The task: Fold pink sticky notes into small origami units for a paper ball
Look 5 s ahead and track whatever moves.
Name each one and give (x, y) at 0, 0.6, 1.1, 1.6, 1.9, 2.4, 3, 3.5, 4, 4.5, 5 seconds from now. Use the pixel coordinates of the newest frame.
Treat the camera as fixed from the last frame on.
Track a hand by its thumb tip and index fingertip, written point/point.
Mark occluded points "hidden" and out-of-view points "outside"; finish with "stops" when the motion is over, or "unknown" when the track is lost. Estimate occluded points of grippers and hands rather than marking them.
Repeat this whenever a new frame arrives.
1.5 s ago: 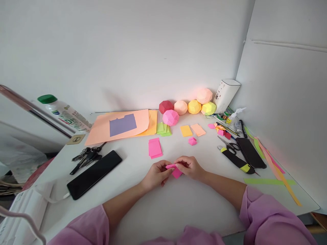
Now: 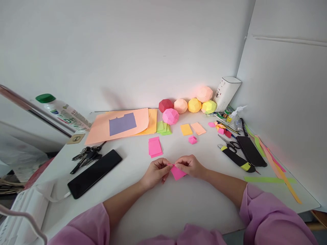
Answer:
pink sticky note: (177, 173) (177, 172) (177, 174) (178, 174) (178, 173) (176, 170) (174, 164) (173, 163) (171, 166) stops
left hand: (173, 164)/(170, 168) (169, 163)/(166, 166) (175, 166)/(171, 169) (173, 167)/(171, 169) (175, 168)/(171, 171) (171, 164)/(168, 168) (167, 158)/(165, 161) (168, 160)/(166, 155) (168, 161)/(166, 156) (171, 167)/(173, 159) (170, 167)/(173, 160)
right hand: (177, 165)/(176, 169) (176, 165)/(176, 168) (175, 168)/(176, 171) (176, 167)/(176, 169) (177, 168)/(177, 170) (178, 163)/(178, 164) (177, 160)/(171, 159) (177, 162)/(171, 156) (177, 163)/(174, 158) (176, 167)/(175, 164) (175, 165)/(178, 167)

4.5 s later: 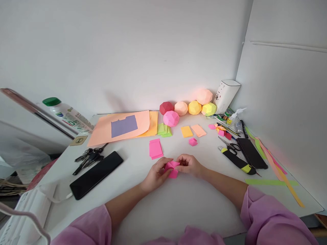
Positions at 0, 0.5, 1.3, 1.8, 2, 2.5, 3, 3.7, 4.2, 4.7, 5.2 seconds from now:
left hand: (171, 169)/(173, 161) (170, 169)/(173, 161) (171, 169)/(174, 158) (170, 167)/(174, 156) (170, 168)/(175, 159) (171, 168)/(174, 160) (172, 168)/(175, 167) (171, 168)/(174, 171) stops
right hand: (176, 169)/(175, 165) (175, 167)/(178, 169) (177, 167)/(177, 168) (178, 162)/(179, 166) (177, 164)/(179, 167) (176, 167)/(178, 169) (177, 166)/(179, 165) (177, 165)/(178, 164) (177, 166)/(179, 165) (177, 167)/(179, 166) (179, 162)/(179, 165)

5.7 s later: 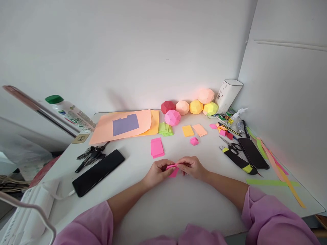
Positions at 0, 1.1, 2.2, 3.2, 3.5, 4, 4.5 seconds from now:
left hand: (175, 168)/(176, 169) (173, 165)/(175, 168) (173, 166)/(173, 168) (166, 158)/(164, 161) (172, 162)/(171, 163) (173, 165)/(168, 165) (173, 166)/(170, 166)
right hand: (178, 166)/(175, 167) (178, 165)/(175, 166) (177, 166)/(176, 168) (179, 161)/(180, 165) (179, 162)/(176, 162) (178, 166)/(179, 170) (180, 161)/(182, 164)

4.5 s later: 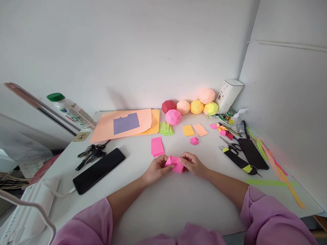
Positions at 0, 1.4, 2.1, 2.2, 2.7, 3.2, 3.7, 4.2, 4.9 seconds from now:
pink sticky note: (175, 164) (173, 160) (175, 159) (175, 159) (175, 157) (174, 159) stops
left hand: (174, 165)/(170, 165) (173, 161)/(174, 168) (175, 165)/(177, 167) (175, 165)/(177, 167) (175, 164)/(176, 166) (175, 164)/(177, 164) (175, 163)/(176, 166) stops
right hand: (180, 160)/(182, 164) (178, 165)/(176, 167) (178, 163)/(178, 166) (178, 163)/(178, 165) (178, 162)/(179, 156) (177, 161)/(177, 163) stops

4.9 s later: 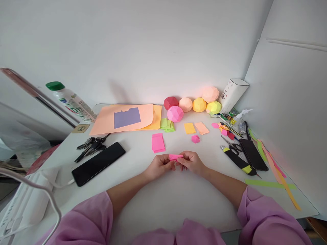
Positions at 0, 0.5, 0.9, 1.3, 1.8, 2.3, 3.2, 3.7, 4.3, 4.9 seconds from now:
right hand: (178, 158)/(177, 160) (178, 159)/(177, 161) (178, 158)/(179, 162) (178, 158)/(181, 163) (177, 159)/(181, 164) (178, 160)/(182, 164) (177, 158)/(180, 163) (178, 158)/(179, 162) stops

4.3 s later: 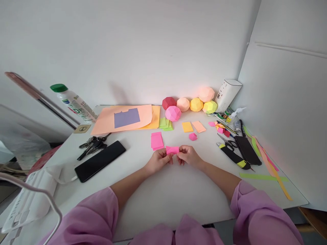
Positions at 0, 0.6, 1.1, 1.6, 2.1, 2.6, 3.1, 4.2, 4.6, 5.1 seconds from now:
pink sticky note: (173, 150) (174, 147) (174, 146) (173, 148) (173, 156) (173, 158) (172, 156) (175, 158) stops
left hand: (175, 154)/(172, 159) (174, 152)/(171, 156) (172, 151)/(163, 150) (169, 152)/(168, 150) (172, 156)/(170, 157) (172, 157)/(174, 155) (173, 158)/(177, 153) (174, 158)/(177, 160) stops

